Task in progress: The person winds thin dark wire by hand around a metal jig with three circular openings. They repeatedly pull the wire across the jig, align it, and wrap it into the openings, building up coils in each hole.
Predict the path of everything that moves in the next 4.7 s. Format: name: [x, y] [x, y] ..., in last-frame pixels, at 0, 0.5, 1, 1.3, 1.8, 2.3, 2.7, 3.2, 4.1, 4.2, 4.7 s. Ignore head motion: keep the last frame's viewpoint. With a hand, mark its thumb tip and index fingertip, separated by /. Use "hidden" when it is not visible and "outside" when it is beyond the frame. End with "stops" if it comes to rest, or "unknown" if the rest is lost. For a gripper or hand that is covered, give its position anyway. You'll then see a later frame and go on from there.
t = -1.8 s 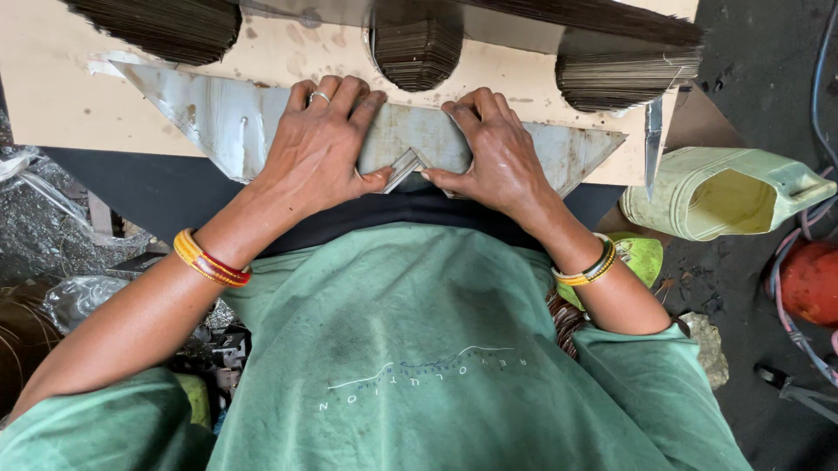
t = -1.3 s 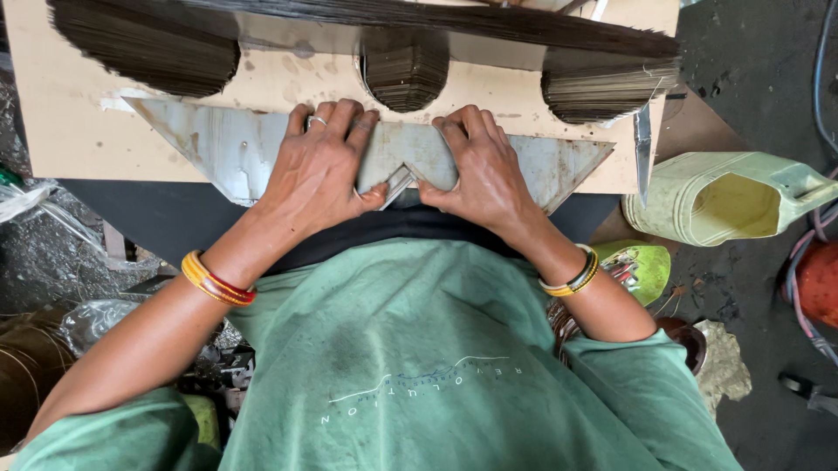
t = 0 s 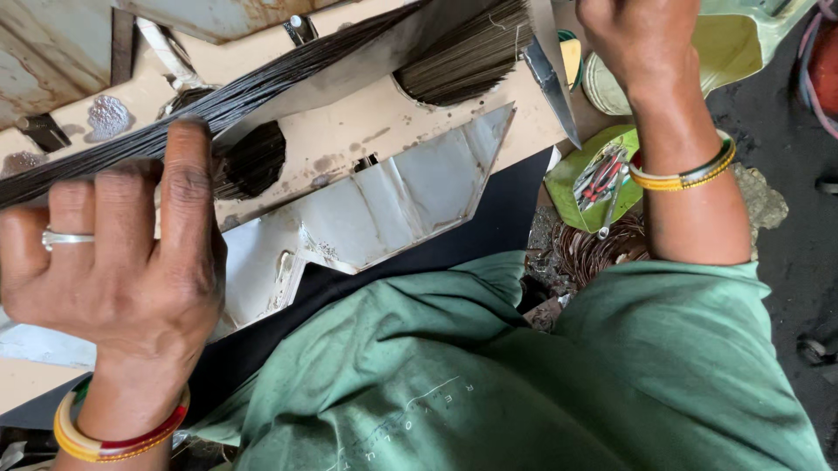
notched grey steel lamination sheet: [242, 131] [244, 117] [254, 119] [247, 105] [256, 98] [206, 125] [200, 115] [199, 113] [199, 124] [199, 123] [144, 153]
left hand: [178, 186]/[180, 139] [189, 168]/[197, 112] [207, 156]/[216, 97] [188, 151]/[201, 91] [198, 131]/[222, 79] [143, 158]/[135, 158] [131, 149]/[116, 143] [133, 145]/[116, 145] [158, 143]/[136, 136] [149, 175]/[139, 146] outside

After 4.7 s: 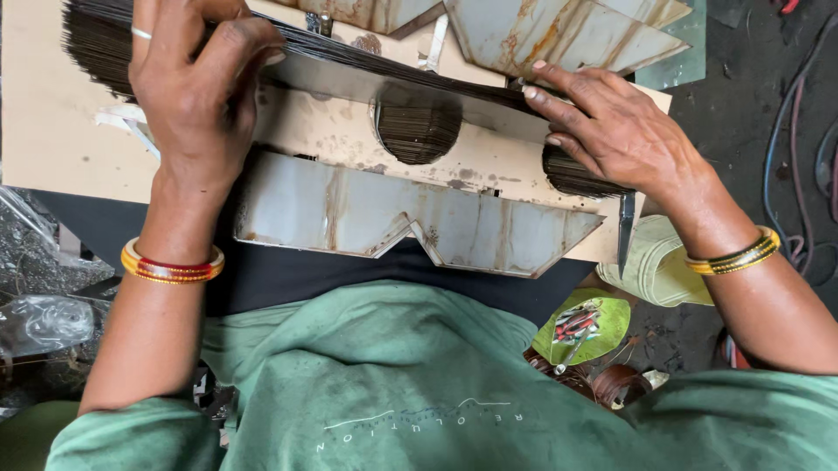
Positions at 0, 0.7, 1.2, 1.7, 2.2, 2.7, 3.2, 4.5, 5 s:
notched grey steel lamination sheet: [414, 201] [414, 201] [414, 201] [414, 196] [409, 233] [367, 180] [381, 91] [377, 93] [413, 103]
left hand: [254, 67]/[255, 57] [214, 79]/[214, 75] [246, 115]/[257, 91] [394, 244]/[387, 170] [376, 220]/[412, 203] [134, 127]/[113, 103] outside outside unknown
right hand: [551, 144]/[532, 90] [521, 128]/[480, 110] [519, 134]/[494, 98] [433, 242]/[454, 180] [443, 242]/[476, 224] [466, 203]/[480, 211] [464, 140]/[483, 144] [416, 109]/[452, 116] [470, 117]/[491, 111]

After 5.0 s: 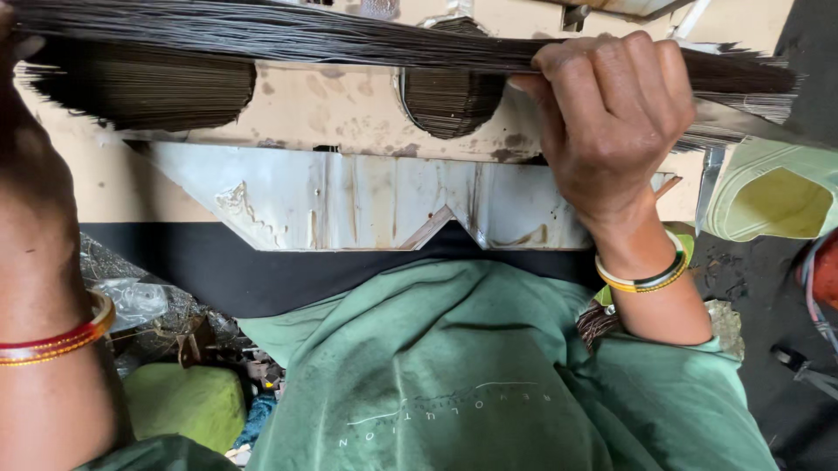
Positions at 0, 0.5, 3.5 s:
right hand: [526, 80]/[554, 69] [507, 73]/[535, 56] [548, 114]/[597, 59]

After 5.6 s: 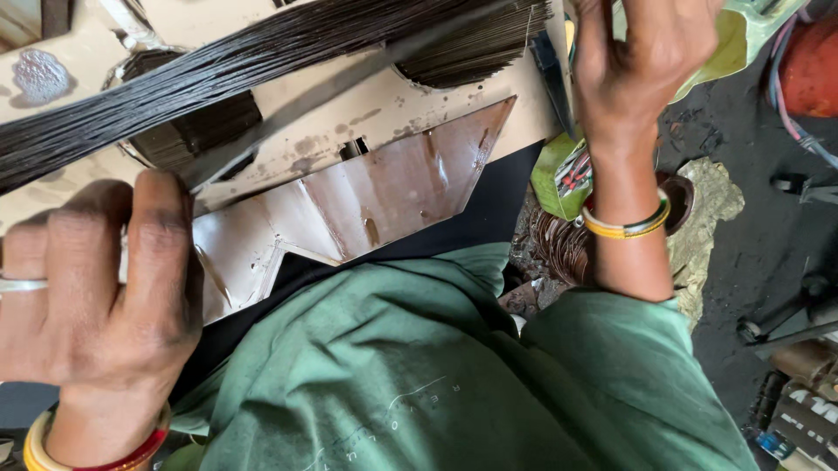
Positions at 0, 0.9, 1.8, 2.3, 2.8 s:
notched grey steel lamination sheet: [216, 164] [163, 230] [222, 162] [206, 152] [210, 160]
left hand: [134, 231]/[138, 207] [114, 335]/[81, 323] [148, 232]/[163, 195] [171, 178]/[186, 142] [192, 160]/[208, 128]

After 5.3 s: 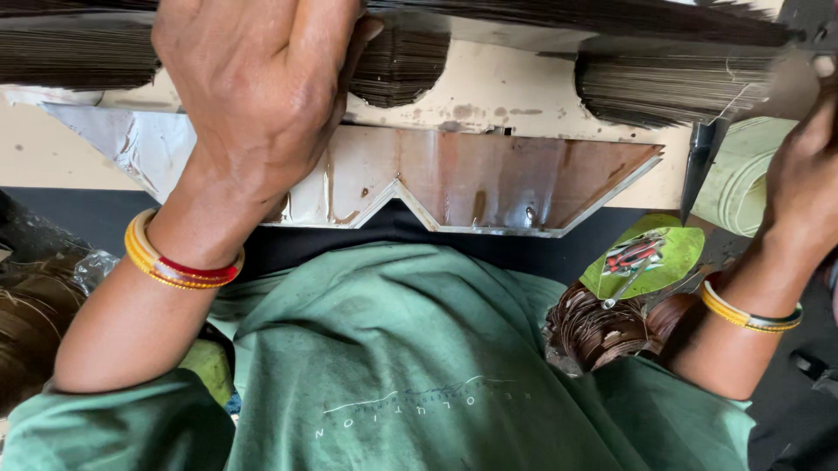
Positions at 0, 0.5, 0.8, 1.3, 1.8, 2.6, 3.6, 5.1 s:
notched grey steel lamination sheet: [390, 24] [377, 38] [385, 33] [398, 39] [394, 1] outside hidden hidden
notched rusty brown steel lamination sheet: [397, 154] [397, 154] [397, 154] [397, 154] [397, 154] [397, 154] [397, 154] [381, 204]
left hand: [317, 39]/[323, 24] [305, 30]/[303, 33] [312, 18]/[315, 28] [321, 27]/[329, 17] [343, 11]/outside [143, 8]/[138, 20] [122, 21]/[133, 19] [340, 201]/[363, 180]

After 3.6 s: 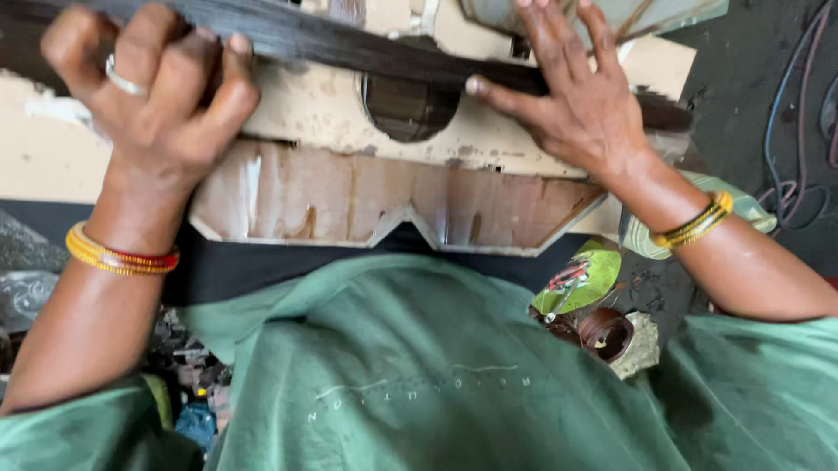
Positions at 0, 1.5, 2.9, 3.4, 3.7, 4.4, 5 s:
notched rusty brown steel lamination sheet: [407, 184] [408, 229] [376, 71] [407, 83] [409, 80] [421, 83] hidden
left hand: [211, 70]/[228, 72] [381, 227]/[418, 212] outside outside [7, 0]/outside [379, 81]/[379, 76] [268, 69]/outside
right hand: [524, 99]/[476, 85] [451, 236]/[492, 215] [418, 92]/[451, 92] [488, 95]/[496, 96] [480, 88]/[498, 81] [479, 88]/[480, 83] [498, 99]/[483, 50]

